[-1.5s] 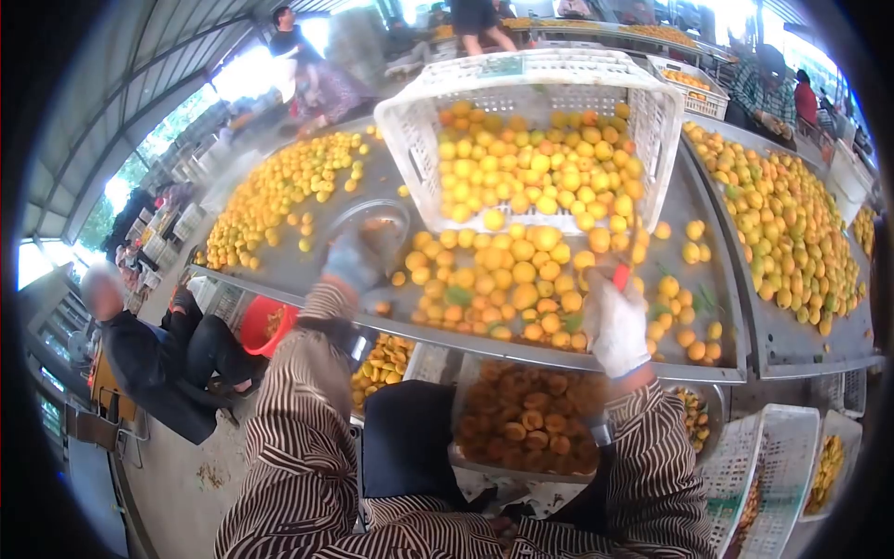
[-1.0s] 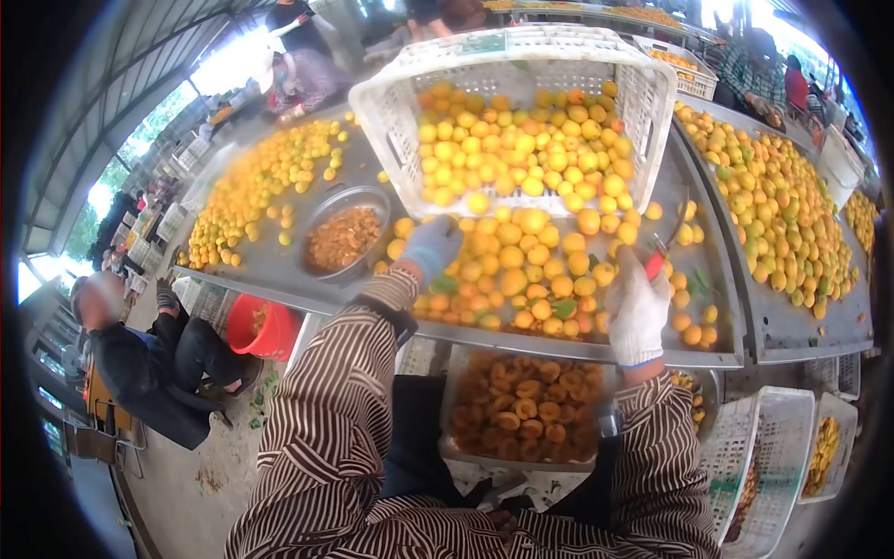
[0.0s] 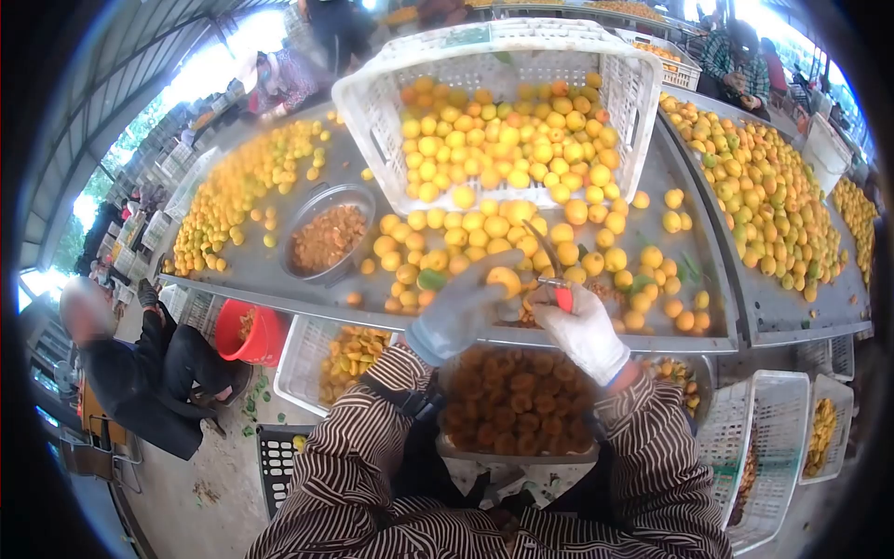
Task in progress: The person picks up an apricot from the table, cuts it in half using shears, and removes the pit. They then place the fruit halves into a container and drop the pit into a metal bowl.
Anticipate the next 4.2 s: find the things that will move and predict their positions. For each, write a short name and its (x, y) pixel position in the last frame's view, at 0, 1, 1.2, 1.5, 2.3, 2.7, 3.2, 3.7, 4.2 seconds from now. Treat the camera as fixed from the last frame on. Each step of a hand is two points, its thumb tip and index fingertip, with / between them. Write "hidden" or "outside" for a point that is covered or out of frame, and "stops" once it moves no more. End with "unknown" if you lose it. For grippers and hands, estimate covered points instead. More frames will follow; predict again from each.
red-handled curved knife: (557, 275) (520, 284) (522, 283) (519, 281) (522, 294) (512, 296) stops
yellow-orange apricot: (503, 282) (499, 294) (499, 291) (497, 294) (470, 266) stops
left hand: (503, 287)/(518, 259) (510, 311)/(510, 284) (505, 309)/(505, 277) (502, 310)/(502, 279) (456, 267)/(484, 248) (463, 273)/(479, 247) (468, 281)/(474, 254) (446, 257)/(489, 249) (470, 275)/(476, 248)
right hand: (539, 305)/(535, 297) (519, 306)/(525, 296) (518, 307)/(524, 301) (506, 318)/(502, 320) (509, 316)/(519, 312) (511, 316)/(523, 309) (517, 319)/(527, 314) (503, 319)/(516, 313) (511, 318)/(523, 312)

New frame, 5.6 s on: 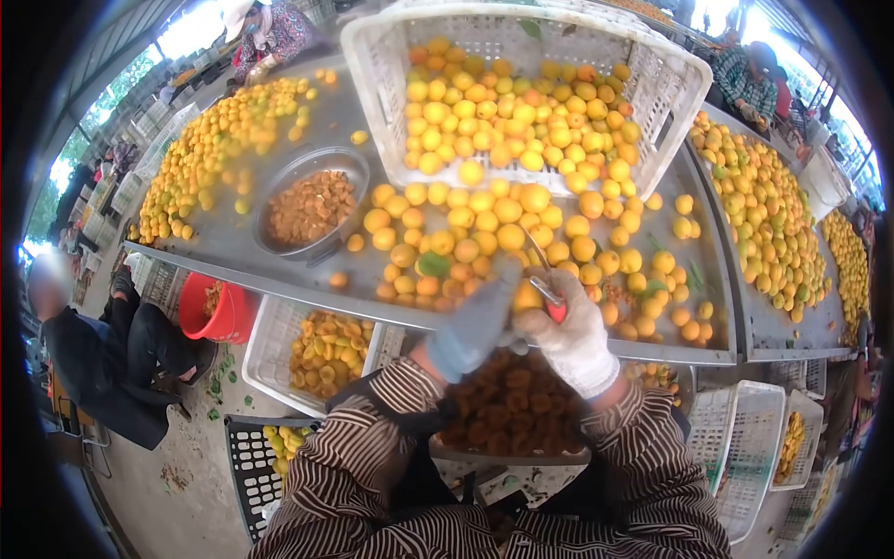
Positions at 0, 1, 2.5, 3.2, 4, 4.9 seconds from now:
red-handled curved knife: (546, 281) (538, 318) (669, 275) (548, 300) (600, 323) (519, 363)
yellow-orange apricot: (525, 296) (511, 290) (547, 348) (542, 339) hidden hidden
left hand: (516, 287)/(534, 293) (522, 284)/(534, 269) (541, 300)/(561, 339) (553, 326)/(561, 307) (525, 357)/(544, 370) (409, 170)/(414, 167)
right hand: (518, 314)/(523, 280) (508, 329)/(523, 287) (626, 261)/(614, 289) (555, 327)/(559, 301) (573, 332)/(580, 313) (537, 355)/(540, 337)

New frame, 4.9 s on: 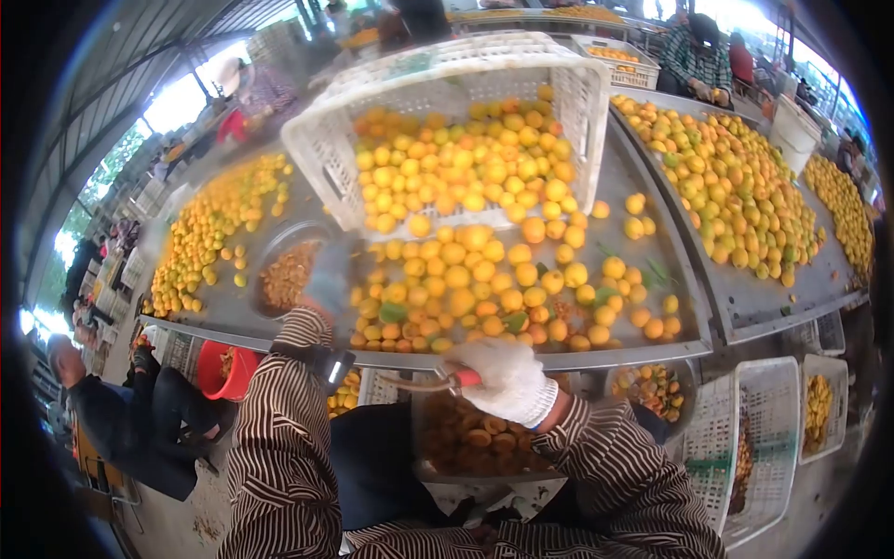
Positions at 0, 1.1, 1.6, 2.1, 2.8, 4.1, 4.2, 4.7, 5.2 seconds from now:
red-handled curved knife: (437, 383) (463, 387) (486, 371) (465, 504) (420, 534) (516, 492) (539, 494) (533, 488) (500, 517)
orange blushed apricot: hidden hidden (414, 367) (377, 510) (383, 527) (448, 525) (453, 523) (425, 505) (411, 497)
left hand: (353, 238)/(360, 234) (495, 275)/(490, 262) (395, 377)/(421, 350) (402, 541)/(403, 490) outside/(401, 511) (418, 527)/(463, 481) (426, 529)/(468, 485) (417, 531)/(436, 467) (412, 524)/(418, 459)
right hand: (452, 375)/(453, 360) (465, 374)/(467, 360) (470, 408)/(489, 373) (455, 539)/(457, 504) (420, 553)/(427, 531) (458, 531)/(481, 512) (475, 524)/(492, 515) (497, 523)/(514, 486) (482, 538)/(508, 520)

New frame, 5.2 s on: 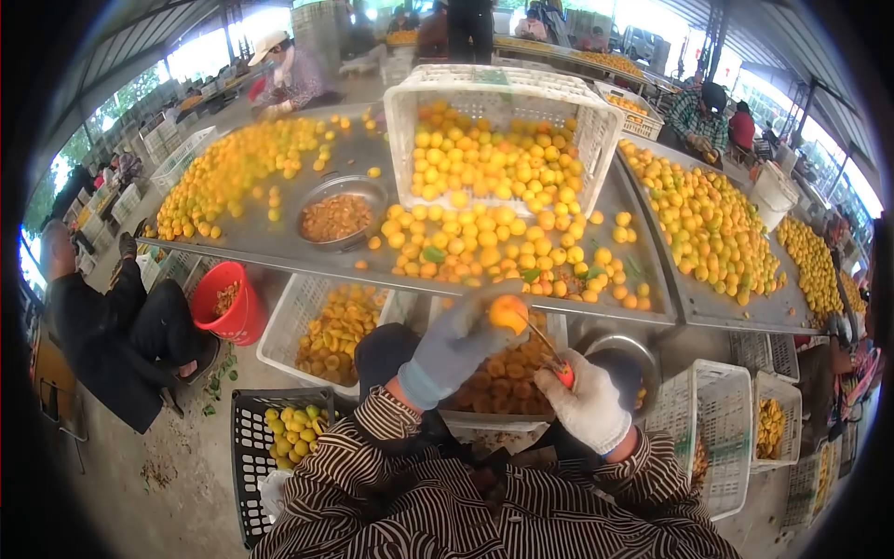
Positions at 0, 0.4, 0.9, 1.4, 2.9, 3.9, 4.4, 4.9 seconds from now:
red-handled curved knife: (553, 356) (546, 357) (550, 365) (540, 366) (556, 363) (597, 345) (595, 319) (620, 321)
orange blushed apricot: (508, 314) (506, 316) (512, 314) (530, 325) (520, 322) (555, 344) (526, 327) (517, 353)
left hand: (509, 333)/(515, 287) (509, 338)/(508, 286) (503, 326)/(514, 296) (507, 309)/(535, 311) (499, 302)/(536, 319) (540, 346)/(553, 314) (494, 294)/(533, 305) (504, 320)/(539, 337)
right hand: (541, 374)/(555, 366) (539, 373)/(553, 364) (538, 375)/(551, 366) (542, 384)/(554, 378) (536, 375)/(550, 362) (558, 351)/(546, 339) (560, 334)/(538, 324) (573, 329)/(562, 316)

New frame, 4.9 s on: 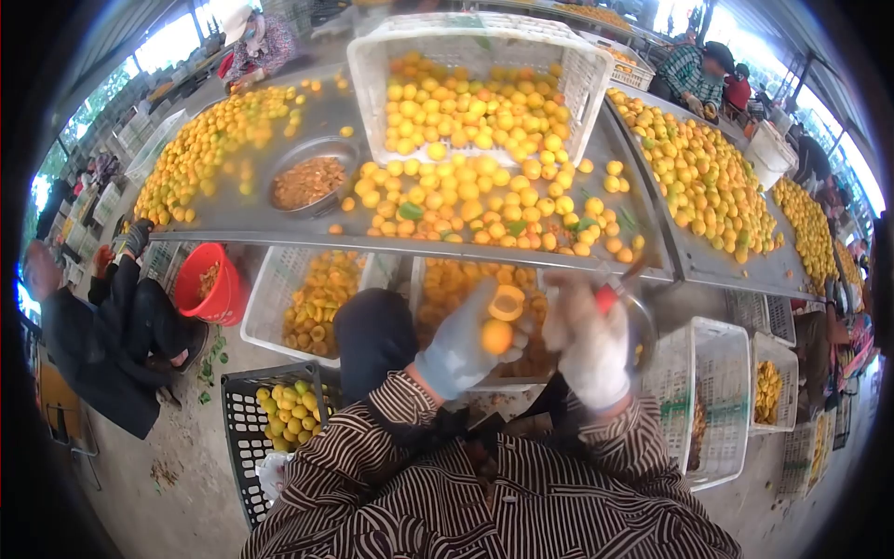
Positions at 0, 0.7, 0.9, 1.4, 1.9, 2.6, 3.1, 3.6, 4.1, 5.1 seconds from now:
red-handled curved knife: (619, 282) (654, 282) (645, 287) (583, 283) (534, 352) (544, 310) (546, 277) (548, 205) (556, 214) (557, 212)
orange blushed apricot: (501, 319) (523, 347) (528, 355) (505, 322) (496, 351) hidden hidden hidden hidden hidden
left hand: (485, 281)/(526, 299) (526, 310)/(530, 315) (535, 322)/(531, 319) (505, 287)/(524, 306) (491, 317)/(512, 337) (499, 277)/(516, 294) (347, 187)/(367, 188) (454, 151)/(465, 166) (549, 173)/(552, 156) (529, 164)/(529, 159)
right hand: (564, 292)/(550, 276) (598, 261)/(587, 298) (592, 265)/(576, 307) (539, 292)/(532, 293) (529, 360)/(530, 341) (540, 320)/(543, 309) (544, 288)/(550, 281) (523, 201)/(526, 197) (541, 209)/(540, 213) (542, 208)/(541, 209)

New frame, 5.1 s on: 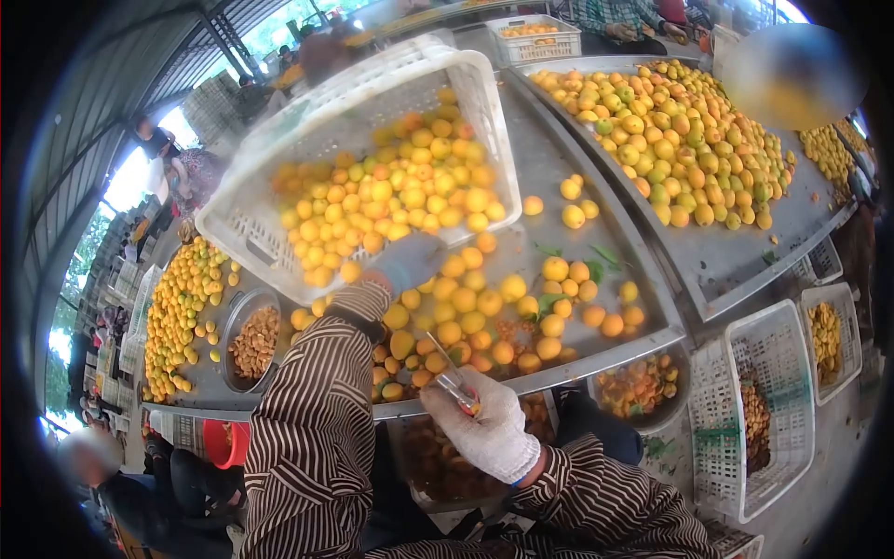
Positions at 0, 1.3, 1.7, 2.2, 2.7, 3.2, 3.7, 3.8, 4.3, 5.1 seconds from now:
red-handled curved knife: (455, 383) (436, 434) (392, 519) (413, 531) (450, 538) outside (446, 550) (449, 546) (438, 553) (443, 544)
yellow apricot: hidden (373, 440) (361, 507) (376, 540) (417, 558) outside (367, 539) (364, 543) (368, 540) (366, 535)
left hand: (444, 261)/(446, 247) (384, 464)/(381, 414) (377, 533)/(366, 488) (394, 557)/(374, 525) outside/(411, 542) outside (349, 548)/(371, 514) (347, 551)/(368, 516) outside/(364, 516) (361, 554)/(379, 512)
right hand: (425, 398)/(434, 384) (414, 468)/(412, 445) (389, 536)/(394, 512) (420, 545)/(416, 526) (451, 554)/(452, 533) outside outside outside/(452, 554) outside outside/(455, 550)

